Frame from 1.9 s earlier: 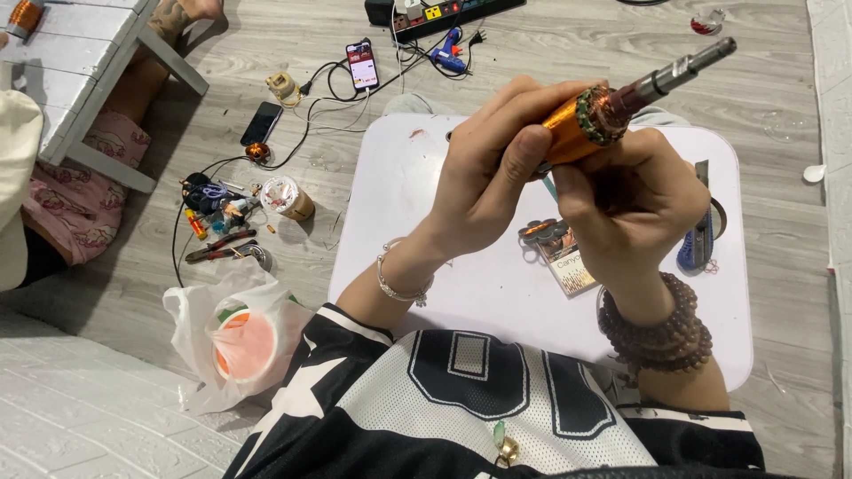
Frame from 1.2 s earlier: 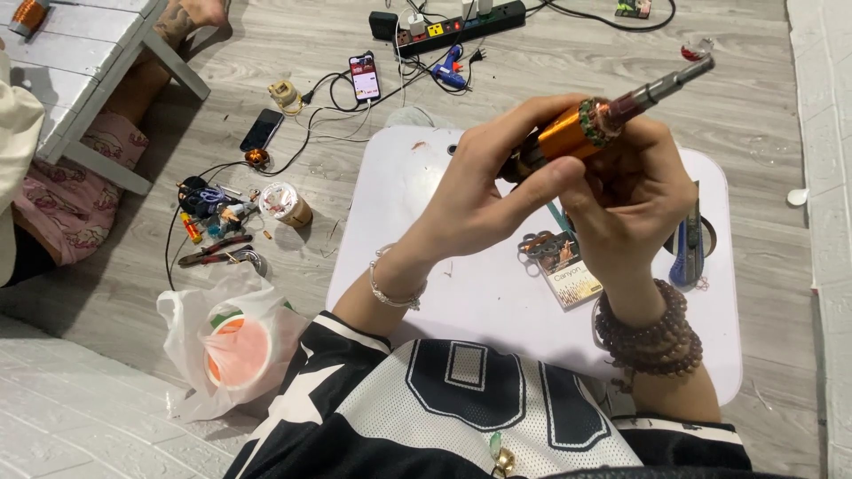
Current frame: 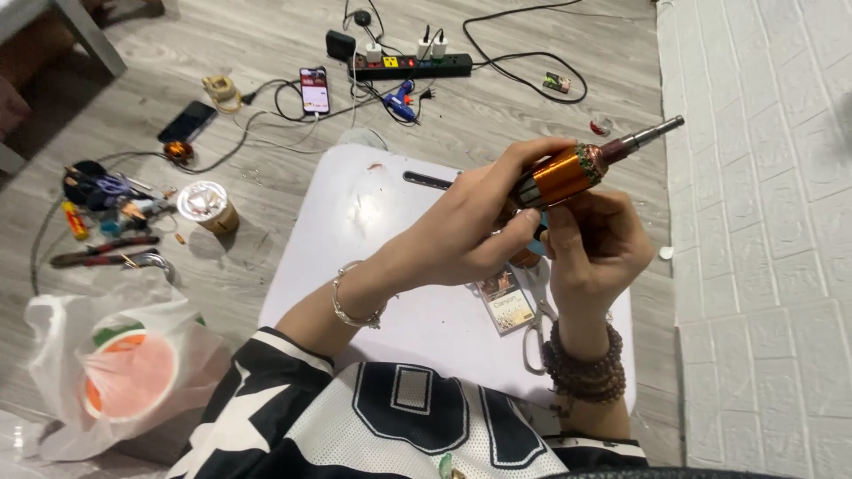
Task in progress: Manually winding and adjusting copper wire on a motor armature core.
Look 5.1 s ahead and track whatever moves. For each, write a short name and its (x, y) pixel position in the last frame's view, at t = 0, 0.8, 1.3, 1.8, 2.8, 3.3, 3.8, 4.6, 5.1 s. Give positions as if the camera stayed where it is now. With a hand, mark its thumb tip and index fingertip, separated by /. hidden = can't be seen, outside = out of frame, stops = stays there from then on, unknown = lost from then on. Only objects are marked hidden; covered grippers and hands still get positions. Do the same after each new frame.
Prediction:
copper-wound motor armature: (583, 165) (586, 185) (604, 190) (619, 174) (625, 199) (623, 191) (622, 194) (605, 195) (601, 191)
left hand: (526, 214)/(568, 140) (531, 229)/(572, 169) (556, 232)/(584, 172) (567, 215)/(604, 156) (574, 244)/(612, 185) (569, 228)/(617, 167) (572, 230)/(617, 168) (576, 215)/(605, 177) (590, 224)/(607, 187)
right hand: (557, 211)/(576, 202) (572, 220)/(578, 224) (587, 227)/(596, 230) (601, 218)/(611, 221) (596, 230)/(619, 231) (591, 231)/(609, 230) (589, 232)/(608, 233) (572, 225)/(591, 221) (570, 223)/(591, 223)

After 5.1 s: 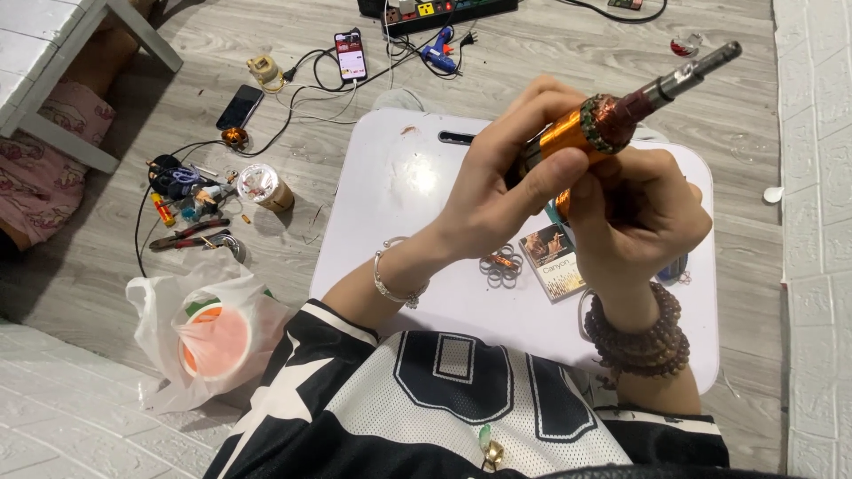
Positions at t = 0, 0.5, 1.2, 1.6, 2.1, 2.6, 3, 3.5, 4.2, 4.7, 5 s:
copper-wound motor armature: (596, 125) (601, 118) (602, 122) (600, 125) (592, 128) (598, 136) (600, 139) (603, 135) (614, 128) (610, 134) (599, 136)
left hand: (583, 166)/(608, 119) (567, 139)/(609, 91) (561, 183)/(604, 93) (558, 192)/(602, 95) (553, 190)/(595, 100) (573, 186)/(611, 104) (564, 169)/(604, 106) (546, 140)/(601, 108) (566, 149)/(612, 100) (558, 145)/(604, 109) (577, 185)/(588, 110)
right hand: (576, 169)/(600, 167) (581, 178)/(602, 165) (589, 179)/(608, 172) (584, 185)/(605, 172) (576, 187)/(593, 172) (582, 172)/(605, 164) (577, 175)/(600, 165) (576, 194)/(596, 178) (582, 185)/(603, 178) (576, 194)/(598, 179) (576, 192)/(595, 175)

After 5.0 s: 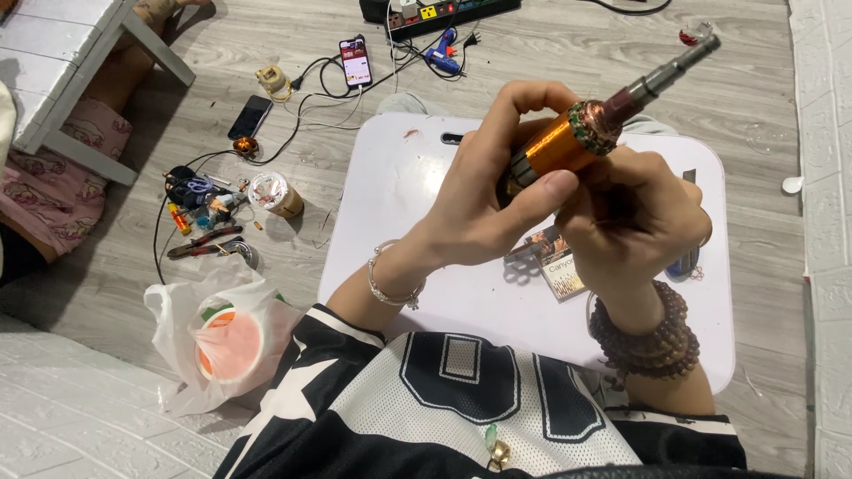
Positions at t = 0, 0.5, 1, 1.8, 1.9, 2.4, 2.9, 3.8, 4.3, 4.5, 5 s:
left hand: (567, 180)/(574, 103) (561, 164)/(592, 111) (545, 178)/(593, 104) (546, 199)/(586, 114) (549, 205)/(586, 120) (568, 186)/(593, 114) (561, 163)/(586, 96) (554, 179)/(585, 88) (557, 174)/(578, 85) (553, 174)/(580, 89) (558, 185)/(593, 91)
right hand: (574, 186)/(591, 169) (570, 187)/(593, 171) (577, 187)/(599, 174) (556, 202)/(592, 180) (574, 188)/(596, 177) (581, 183)/(609, 180) (578, 184)/(602, 175) (585, 178)/(609, 172) (575, 175)/(599, 172) (578, 168)/(602, 168) (572, 171)/(601, 162)

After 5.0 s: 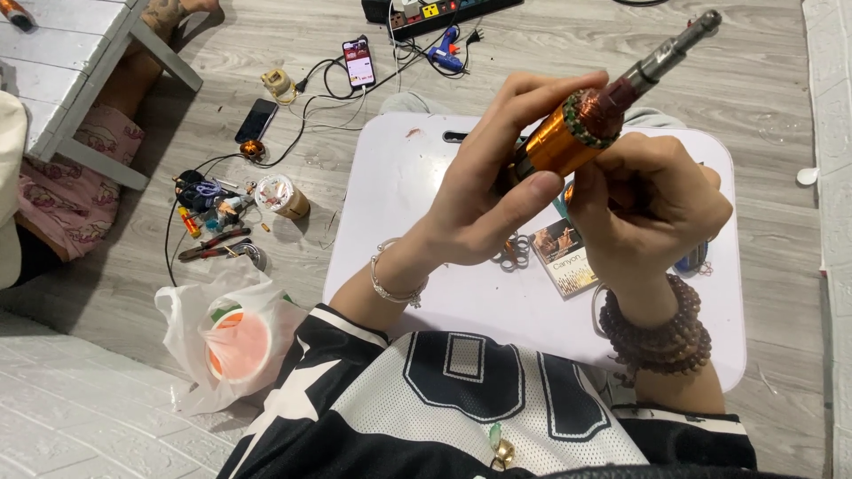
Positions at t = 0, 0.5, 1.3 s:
left hand: (558, 184)/(591, 87) (548, 156)/(588, 80) (563, 195)/(576, 94)
right hand: (575, 168)/(604, 159) (574, 183)/(599, 164) (571, 196)/(598, 177)

